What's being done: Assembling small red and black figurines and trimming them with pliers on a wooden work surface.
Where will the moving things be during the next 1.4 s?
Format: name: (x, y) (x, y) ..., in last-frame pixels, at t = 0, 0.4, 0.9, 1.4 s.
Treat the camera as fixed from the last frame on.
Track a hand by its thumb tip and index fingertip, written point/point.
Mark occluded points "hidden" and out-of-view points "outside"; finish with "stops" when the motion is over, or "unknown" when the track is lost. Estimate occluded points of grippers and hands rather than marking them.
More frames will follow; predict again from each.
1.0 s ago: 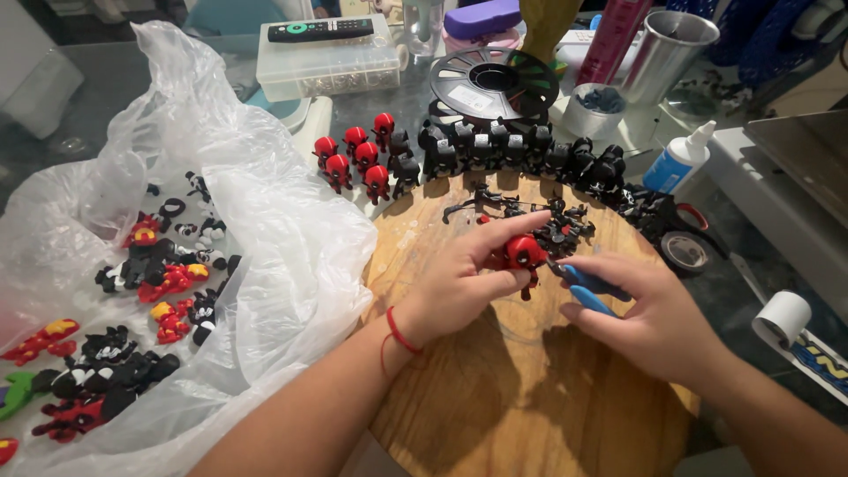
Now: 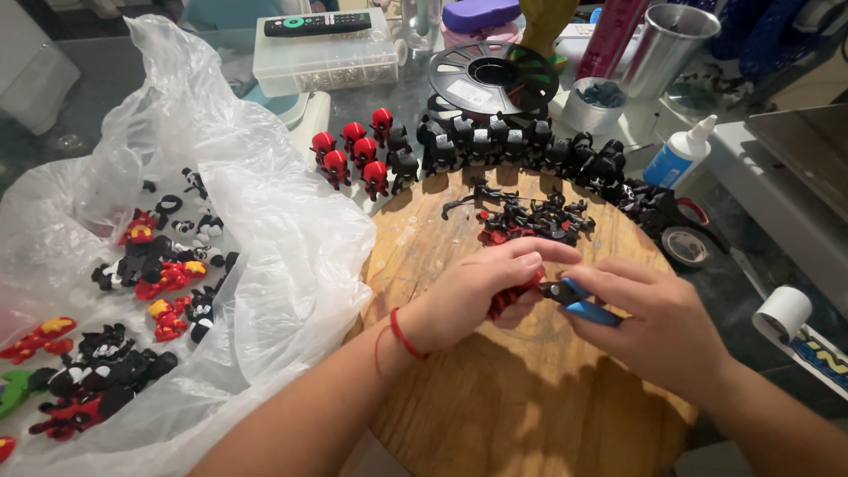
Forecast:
red and black figurine: (517, 290) (516, 298) (490, 257) (521, 282)
blue-handled cutting pliers: (578, 299) (586, 311) (593, 273) (584, 295)
left hand: (539, 261)/(578, 260) (539, 276)/(586, 270) (501, 221)/(534, 214) (531, 246)/(564, 226)
right hand: (567, 312)/(569, 280) (565, 316)/(562, 291) (576, 288)/(581, 241) (567, 307)/(583, 256)

